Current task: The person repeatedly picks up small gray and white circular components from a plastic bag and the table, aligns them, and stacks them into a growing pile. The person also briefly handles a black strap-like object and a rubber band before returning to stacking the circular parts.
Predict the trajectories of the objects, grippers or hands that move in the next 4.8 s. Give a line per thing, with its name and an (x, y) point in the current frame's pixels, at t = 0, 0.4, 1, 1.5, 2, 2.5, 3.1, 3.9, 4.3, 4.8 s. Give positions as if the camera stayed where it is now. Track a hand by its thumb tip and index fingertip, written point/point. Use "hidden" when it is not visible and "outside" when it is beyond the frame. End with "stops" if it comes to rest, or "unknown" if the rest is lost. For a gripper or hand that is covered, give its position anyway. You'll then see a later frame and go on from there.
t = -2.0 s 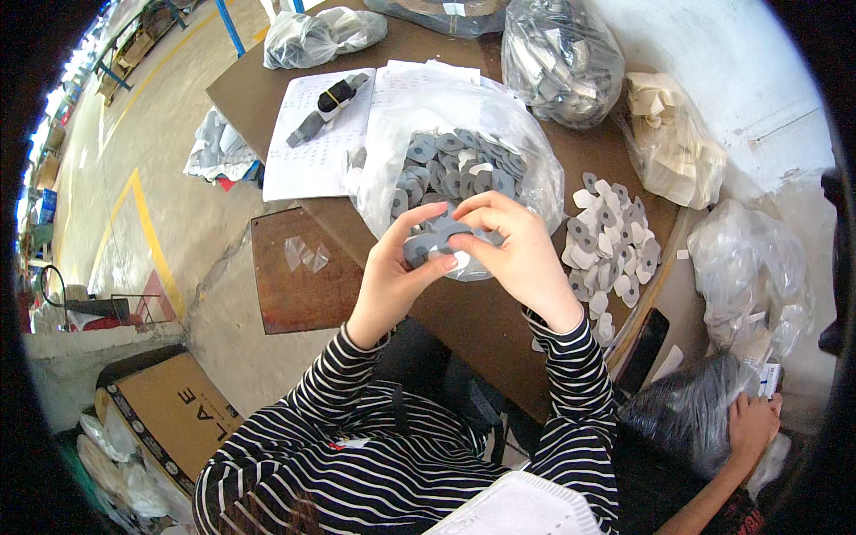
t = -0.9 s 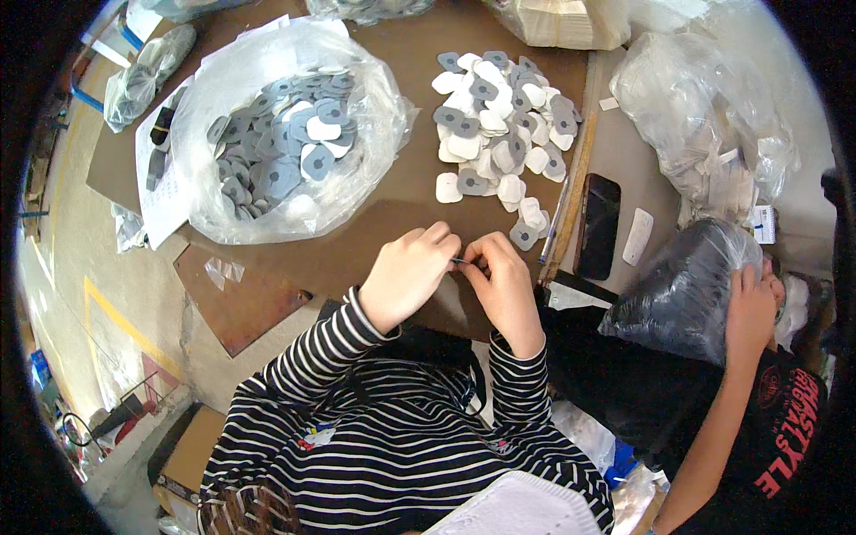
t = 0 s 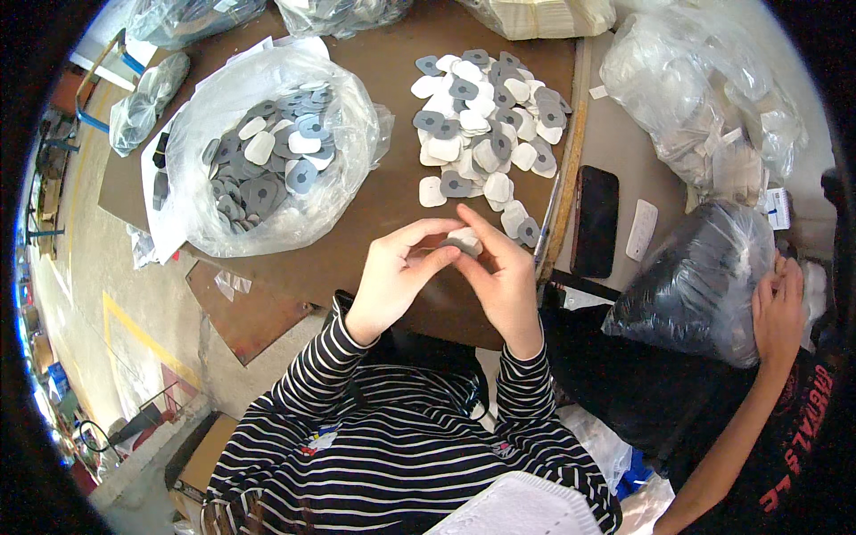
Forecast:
small gray and white pads: (463, 242) (213, 157) hidden hidden hidden hidden hidden hidden hidden hidden
small gray and white pads: (515, 218) (516, 215) (505, 234) (456, 234) (449, 259) hidden hidden hidden hidden hidden
small gray and white pads: hidden hidden hidden (514, 227) (514, 227) (514, 228) (472, 250) hidden hidden hidden
small gray and white pads: hidden hidden hidden hidden hidden (499, 189) (499, 189) (505, 199) (456, 237) (448, 246)
left hand: (450, 254)/(454, 225) (222, 175)/(208, 154) (473, 267)/(477, 243) (458, 241)/(459, 230) (444, 269)/(431, 263) (281, 192)/(273, 174) (454, 275)/(456, 237) (258, 208)/(249, 182) (448, 256)/(448, 213) (419, 238)/(424, 217)
right hand: (451, 256)/(460, 208) (508, 222)/(521, 186) (505, 229)/(506, 223) (490, 263)/(495, 241) (474, 258)/(477, 246) (511, 234)/(524, 201) (471, 255)/(472, 246) (504, 202)/(515, 177) (456, 243)/(445, 230) (432, 263)/(437, 252)

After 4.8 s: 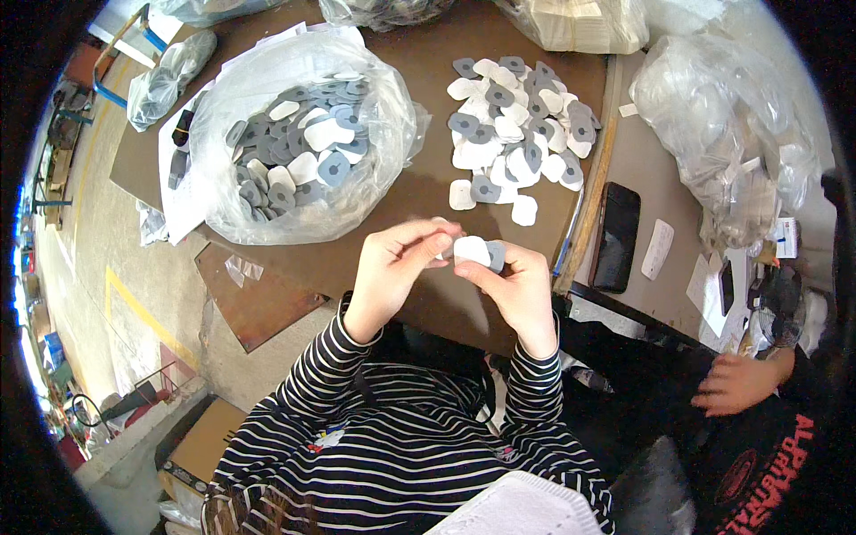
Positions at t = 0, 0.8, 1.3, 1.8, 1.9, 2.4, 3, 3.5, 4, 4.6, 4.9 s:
small gray and white pad: (524, 210) (527, 209) (476, 247) (511, 222) (513, 216) (491, 213) (468, 222) (465, 223) hidden hidden hidden
small white rounded pad: (461, 195) (461, 195) (461, 195) (461, 195) (461, 195) (458, 189) (451, 197) (461, 223) hidden hidden hidden
handful of gray and white pads: hidden hidden hidden hidden hidden hidden hidden hidden hidden (533, 168) (536, 199)
left hand: (449, 241)/(454, 220) (296, 192)/(277, 166) (457, 247)/(464, 236) (336, 190)/(322, 169) (287, 160)/(267, 140) (456, 209)/(457, 184) (442, 216)/(445, 184) (456, 231)/(458, 210) (309, 165)/(297, 139) (434, 254)/(440, 237) (448, 255)/(450, 222)
right hand: (459, 267)/(463, 257) (520, 218)/(537, 203) (468, 255)/(463, 248) (515, 228)/(515, 214) (517, 222)/(518, 208) (497, 222)/(500, 208) (477, 228)/(478, 212) (475, 229)/(479, 212) (507, 176)/(522, 158) (540, 187)/(549, 171) (544, 204)/(545, 188)

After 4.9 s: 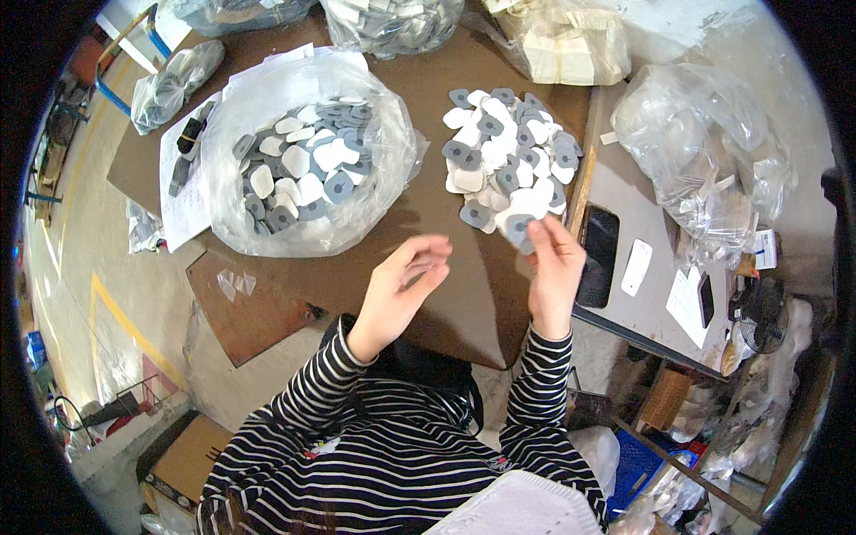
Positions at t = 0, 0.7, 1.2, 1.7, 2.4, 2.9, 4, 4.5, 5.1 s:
handful of gray and white pads: (523, 222) (327, 236) (283, 218) (284, 218) (278, 218) (287, 223) (399, 256) (263, 185) hidden
left hand: (442, 272)/(443, 243) (331, 237)/(341, 210) (290, 218)/(292, 194) (285, 214)/(289, 180) (290, 220)/(274, 172) (281, 216)/(279, 186) (395, 260)/(393, 237) (283, 188)/(267, 158) (388, 293)/(393, 273)
right hand: (530, 226)/(531, 212) (327, 227)/(325, 200) (291, 196)/(284, 177) (316, 142)/(321, 103) (316, 157)/(320, 114) (305, 163)/(306, 141) (445, 217)/(443, 214) (473, 198)/(472, 166) (496, 194)/(503, 159)

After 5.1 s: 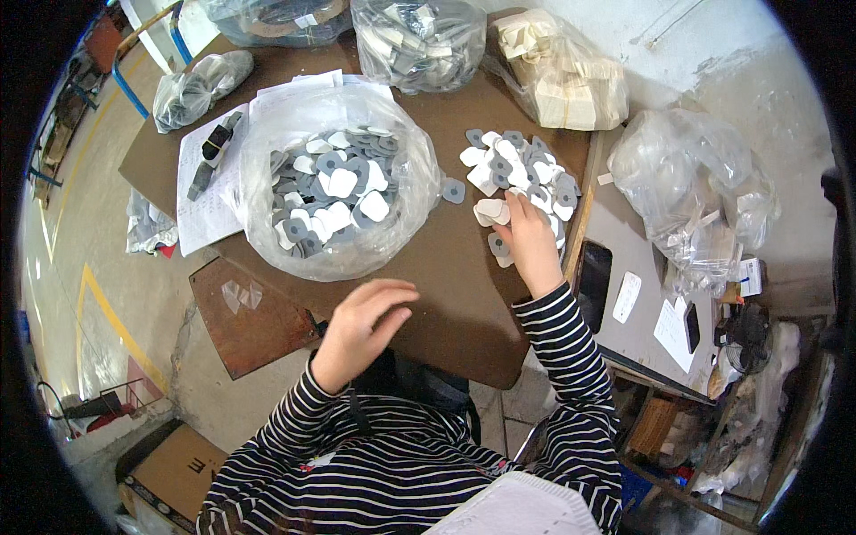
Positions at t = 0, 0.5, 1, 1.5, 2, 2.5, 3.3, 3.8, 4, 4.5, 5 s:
stack of gray pads: hidden (552, 200) (506, 221) (395, 266) (356, 283) (343, 289) (334, 271) (303, 267) (307, 271) (318, 268) (325, 266)
left hand: (406, 313)/(412, 295) (417, 344)/(426, 329) (420, 347)/(430, 331) (383, 254)/(393, 222) (364, 276)/(380, 258) (354, 283)/(350, 238) (348, 279)/(345, 247) (312, 263)/(308, 232) (318, 267)/(314, 237) (327, 270)/(324, 235) (336, 270)/(335, 245)
right hand: (501, 228)/(510, 196) (549, 206)/(554, 188) (501, 235)/(500, 210) (397, 281)/(385, 246) (379, 266)/(365, 243) (364, 242)/(367, 240) (347, 265)/(348, 252) (360, 225)/(353, 206) (354, 179)/(347, 149) (347, 203)/(344, 190) (348, 245)/(342, 231)

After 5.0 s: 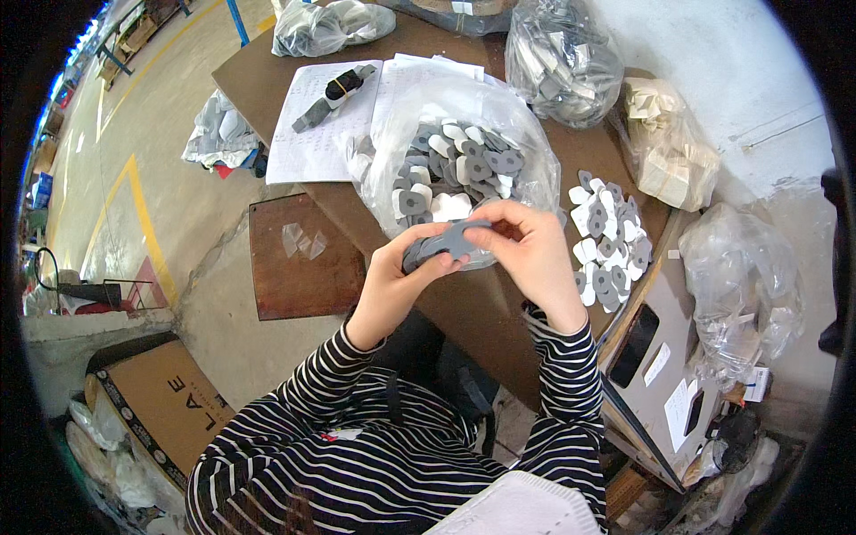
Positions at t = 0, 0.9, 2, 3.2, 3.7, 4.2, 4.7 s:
stack of gray pads: (439, 247) (424, 241) (425, 248) (418, 257) (439, 288) (442, 285) (431, 263)
left hand: (450, 255)/(453, 231) (430, 244)/(444, 225) (434, 245)/(447, 234) (412, 238)/(448, 243) (445, 267)/(463, 280) (445, 268)/(465, 277) (422, 243)/(446, 239)
right hand: (472, 237)/(469, 221) (470, 185)/(468, 161) (460, 245)/(458, 231) (459, 216)/(454, 206) (556, 225)/(566, 198) (543, 225)/(550, 208) (558, 220)/(563, 212)

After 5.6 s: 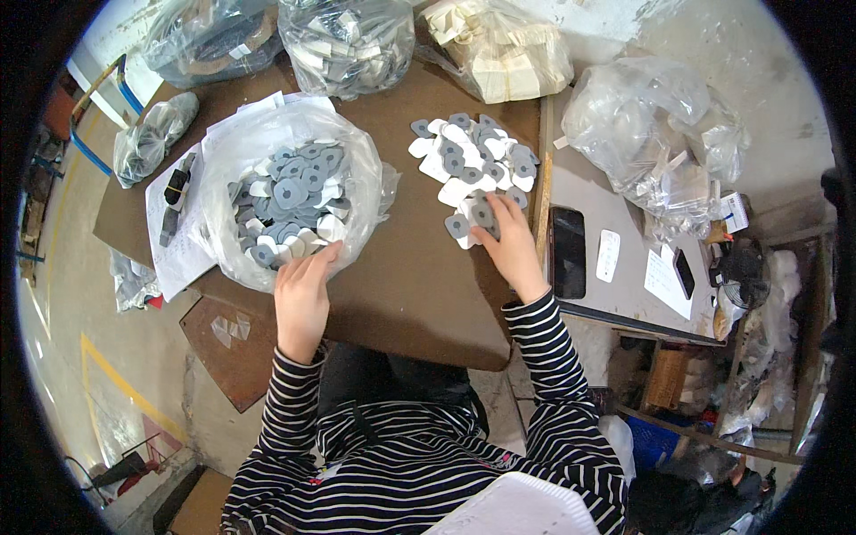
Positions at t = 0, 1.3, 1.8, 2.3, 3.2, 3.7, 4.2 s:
handful of gray and white pads: (483, 214) (397, 258) (352, 284) (270, 288) (274, 287) (295, 297) (294, 308)
left hand: (328, 272)/(334, 253) (382, 251)/(398, 221) (358, 272)/(361, 241) (281, 293)/(266, 247) (294, 286)/(299, 257) (306, 295)/(317, 257) (303, 296)/(307, 247)
right hand: (481, 227)/(494, 194) (403, 250)/(401, 215) (399, 225)/(391, 216) (299, 233)/(286, 193) (279, 268)/(259, 239) (289, 205)/(289, 190) (302, 255)/(296, 248)

